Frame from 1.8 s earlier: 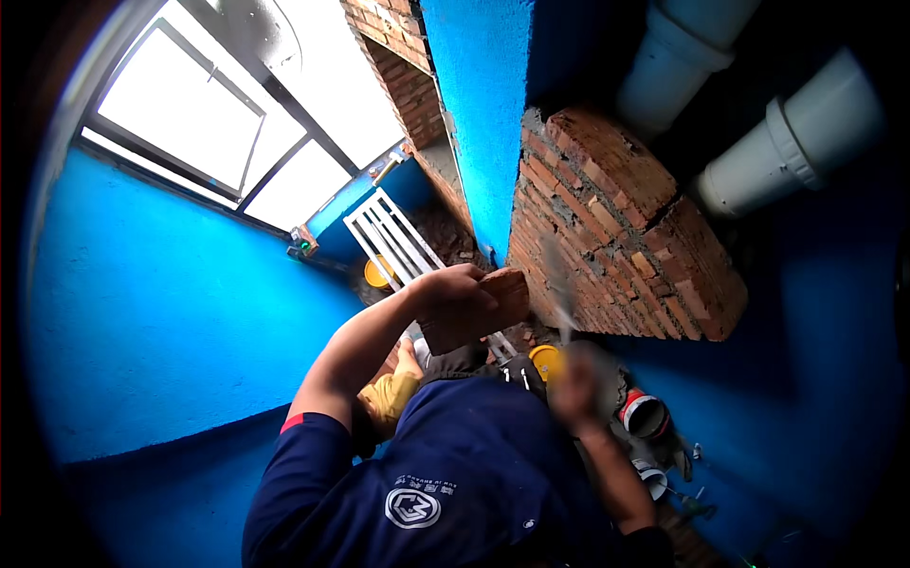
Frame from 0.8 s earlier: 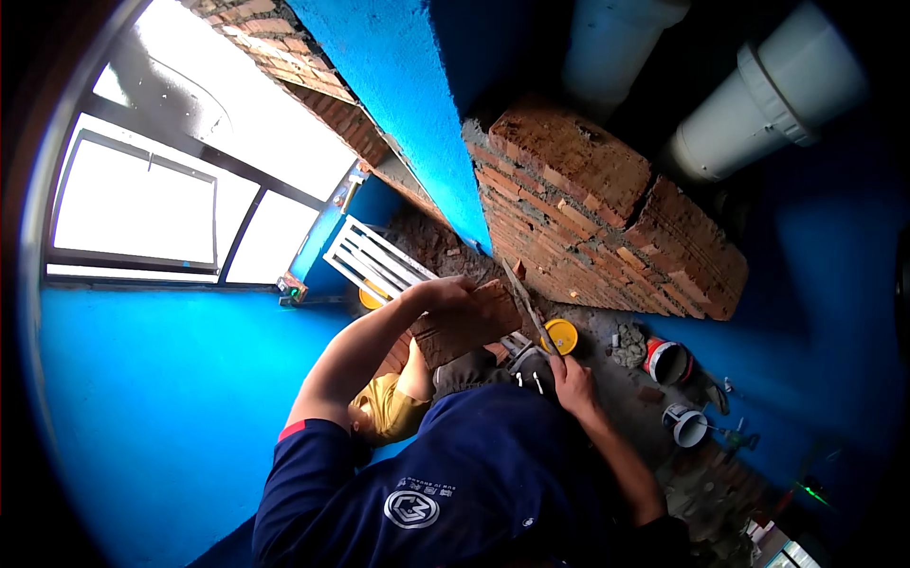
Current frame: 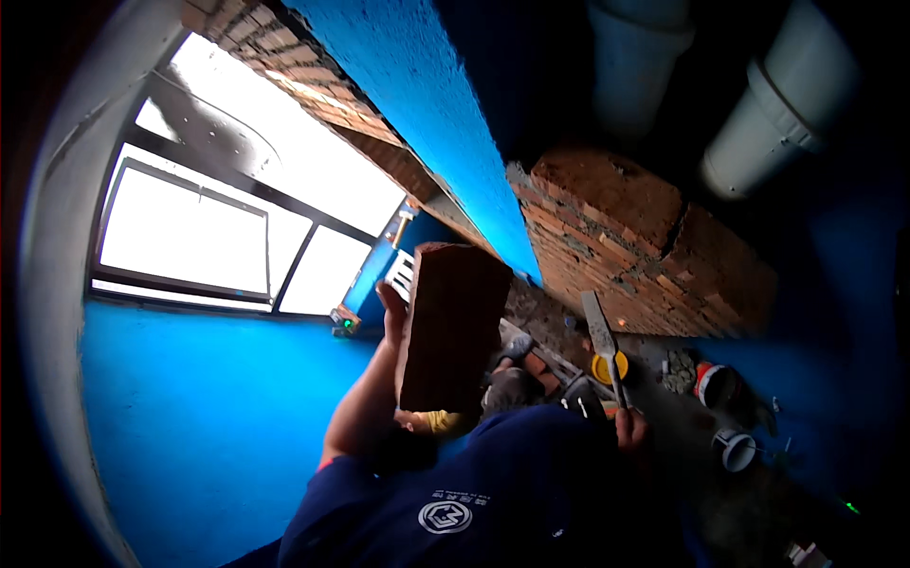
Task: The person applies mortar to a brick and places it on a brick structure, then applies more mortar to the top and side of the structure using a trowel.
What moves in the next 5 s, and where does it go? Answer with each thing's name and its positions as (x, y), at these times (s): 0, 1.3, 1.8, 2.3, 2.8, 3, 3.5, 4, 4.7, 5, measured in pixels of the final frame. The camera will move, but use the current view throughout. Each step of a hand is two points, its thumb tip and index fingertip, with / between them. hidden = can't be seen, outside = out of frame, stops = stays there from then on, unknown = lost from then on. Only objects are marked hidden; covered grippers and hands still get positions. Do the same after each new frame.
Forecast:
steel brick trowel: (606, 348) (642, 406) (646, 393) (681, 402) (583, 341) (560, 324) (573, 327) (564, 317) (579, 343) (550, 290)
large red brick: (452, 327) (699, 161) (666, 158) (678, 335) (509, 358) (501, 371) (494, 369) (501, 331) stops
left hand: (434, 299)/(470, 289) (746, 161)/(751, 140) (711, 138)/(728, 116) (678, 329)/(686, 291) (484, 344)/(496, 330) (479, 354)/(491, 343) (475, 345)/(500, 345) (507, 362)/(488, 301) (506, 353)/(489, 307) (496, 353)/(484, 309)
right hand: (621, 409)/(621, 422) (595, 468)/(607, 459) (615, 459)/(619, 451) (670, 474)/(661, 473) (607, 403)/(624, 388) (606, 403)/(625, 384) (613, 377)/(615, 395) (611, 382)/(612, 400) (599, 378)/(608, 387) (597, 367)/(598, 379)

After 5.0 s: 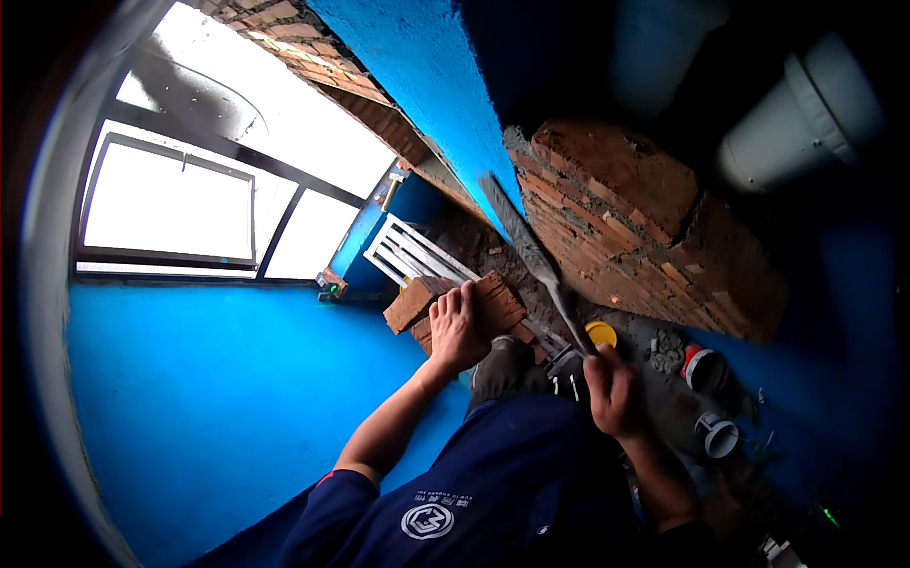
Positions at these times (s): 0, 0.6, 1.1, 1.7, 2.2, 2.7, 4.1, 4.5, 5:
steel brick trowel: (543, 270) (538, 294) (613, 263) (577, 316) (559, 327) (591, 363) (626, 377) (623, 369) (734, 359)
large red brick: (483, 310) (476, 342) (470, 344) (465, 347) (474, 349) (559, 306) (723, 181) (738, 192) (770, 213)
left hand: (481, 330)/(471, 284) (475, 353)/(499, 308) (454, 313)/(501, 333) (442, 339)/(467, 340) (441, 323)/(479, 335) (507, 303)/(544, 289) (767, 199)/(757, 167) (781, 221)/(784, 183) (762, 232)/(780, 195)
right hand: (590, 359)/(589, 369) (588, 359)/(592, 368) (631, 369)/(627, 391) (610, 375)/(614, 386) (593, 382)/(600, 391) (603, 419)/(616, 412) (586, 433)/(605, 427) (581, 425)/(598, 416) (696, 414)/(689, 393)

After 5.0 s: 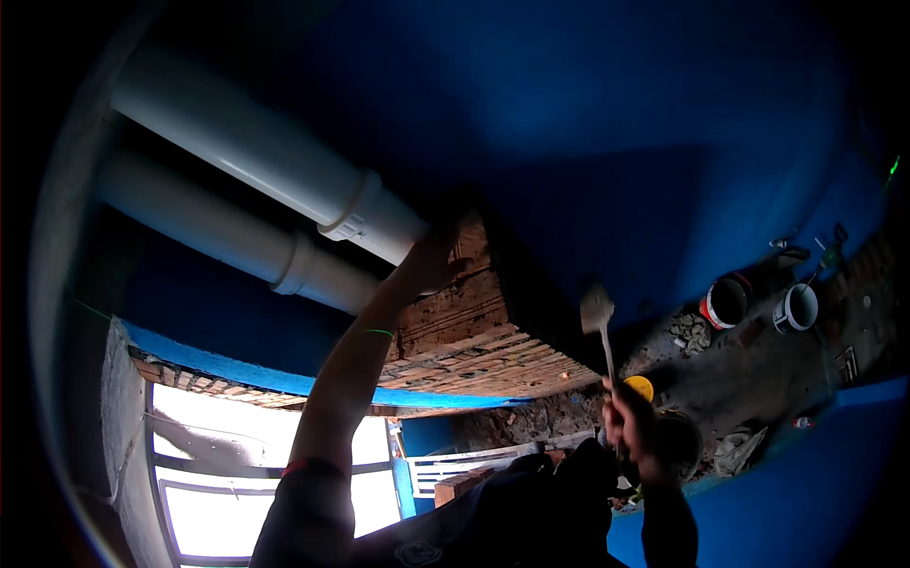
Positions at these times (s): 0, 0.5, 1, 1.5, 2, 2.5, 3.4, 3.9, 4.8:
steel brick trowel: (601, 324) (542, 249) (607, 432) (583, 385) (585, 201) (526, 213) (446, 221) (462, 224) (544, 349)
large red brick: (466, 244) (475, 249) (474, 237) (477, 240) (477, 234) (481, 234) (480, 222) (483, 221) (474, 234)
left hand: (472, 262)/(463, 224) (485, 265)/(474, 226) (472, 254)/(471, 204) (493, 233)/(486, 183) (488, 243)/(463, 206) (496, 244)/(469, 207) (472, 256)/(478, 231) (469, 256)/(475, 233) (478, 256)/(476, 218)
right hand: (621, 393)/(604, 385) (559, 259)/(540, 262) (589, 472)/(578, 477) (564, 456)/(559, 454) (589, 269)/(581, 276) (557, 266)/(559, 280) (463, 297)/(469, 259) (476, 297)/(477, 262) (552, 380)/(555, 346)

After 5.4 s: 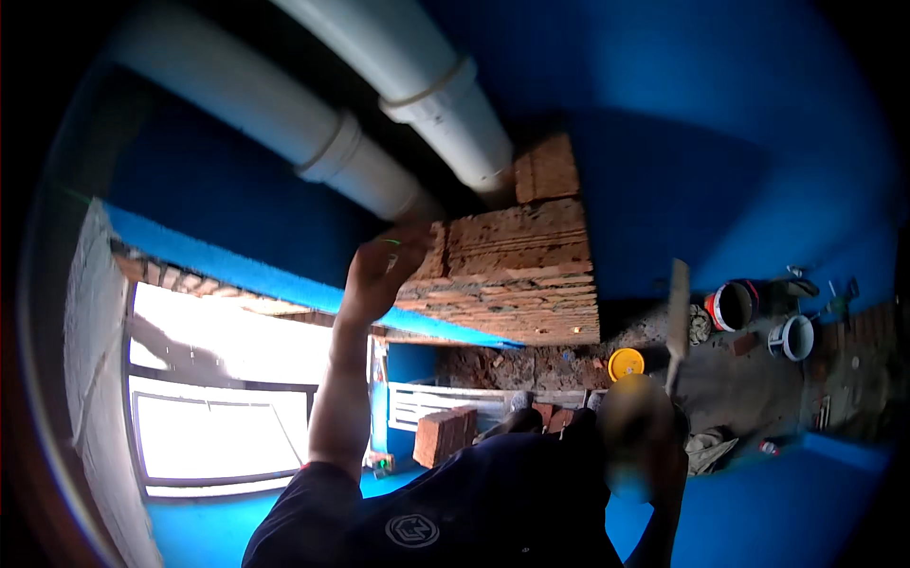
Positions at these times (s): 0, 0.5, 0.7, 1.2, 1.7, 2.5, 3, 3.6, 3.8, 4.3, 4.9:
steel brick trowel: (677, 334) (592, 377) (563, 390) (505, 412) (424, 424) (437, 443) (506, 422) (572, 392) (575, 395) (569, 399) (583, 357)
left hand: (418, 254)/(424, 233) (425, 524)/(430, 529) (456, 511)/(469, 525) (461, 452)/(470, 451) (434, 413)/(445, 414) (436, 458)/(434, 458) (525, 444)/(531, 444) (542, 425)/(538, 431) (553, 428)/(542, 439) (551, 427)/(550, 435) (541, 423)/(544, 426)
right hand: (645, 445)/(655, 425) (664, 458)/(677, 464) (670, 458)/(684, 461) (522, 430)/(532, 427) (579, 451)/(579, 455) (610, 460)/(604, 464) (517, 465)/(514, 470) (586, 428)/(596, 431) (589, 422)/(599, 424) (583, 414)/(594, 414) (570, 402)/(576, 406)

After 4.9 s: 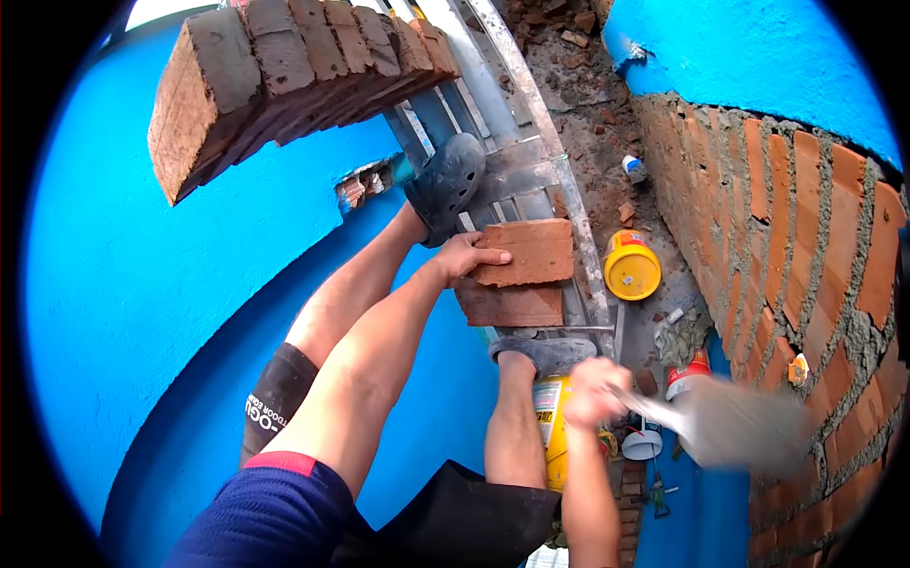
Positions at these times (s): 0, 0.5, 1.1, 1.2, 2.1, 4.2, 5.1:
steel brick trowel: (697, 419) (574, 306) (622, 319) (617, 339) (629, 565) (622, 527) (616, 470)
broken red brick: (512, 254) (521, 258) (480, 249) (480, 249) hidden hidden hidden
left hand: (509, 257)/(505, 245) (508, 261)/(502, 248) (533, 264)/(498, 247) (568, 254)/(527, 238) unknown
right hand: (589, 374)/(580, 375) (552, 352)/(556, 356) (599, 381)/(584, 401) (596, 401)/(581, 420) outside (527, 553)/(516, 534) (510, 490)/(530, 486)

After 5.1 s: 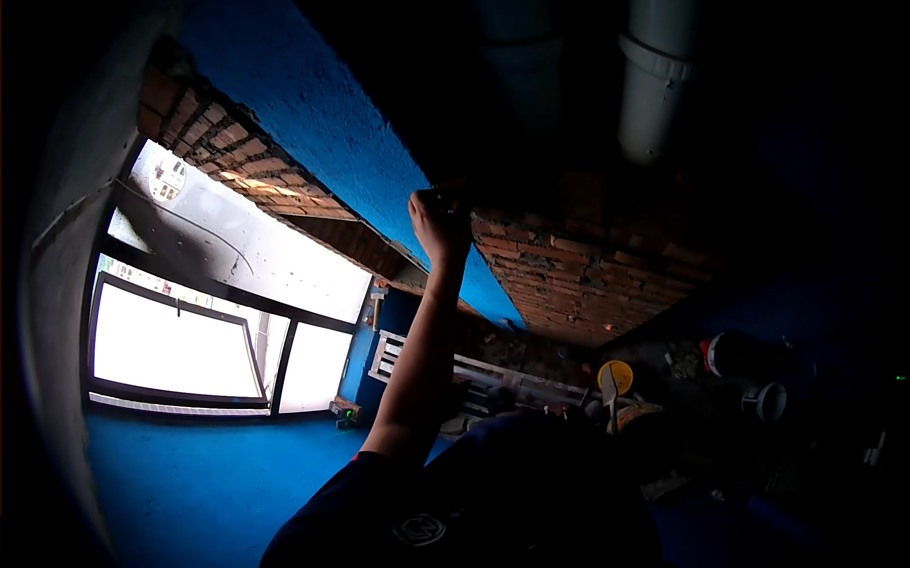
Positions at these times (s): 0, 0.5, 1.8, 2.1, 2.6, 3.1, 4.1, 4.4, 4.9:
steel brick trowel: (610, 395) (578, 289) (593, 335) (552, 353) (607, 311) (538, 341) (532, 323) (590, 256) (516, 294)
small red brick piece: (452, 199) (445, 211) (498, 337) (501, 346) (495, 351) (471, 354) (468, 355) (469, 342) (452, 348)
left hand: (465, 194)/(444, 199) (460, 202)/(440, 204) (476, 318)/(505, 326) (488, 330)/(512, 334) (484, 342)/(503, 345) (462, 356)/(479, 349) (474, 360)/(463, 347) (475, 350)/(460, 334) (455, 353)/(458, 342)
right hand: (607, 450)/(607, 439) (618, 409)/(620, 383) (606, 424)/(616, 409) (596, 407)/(600, 413) (581, 390)/(588, 390) (573, 388)/(586, 397) (567, 385)/(581, 397) (548, 383)/(557, 393) (560, 376)/(573, 390)

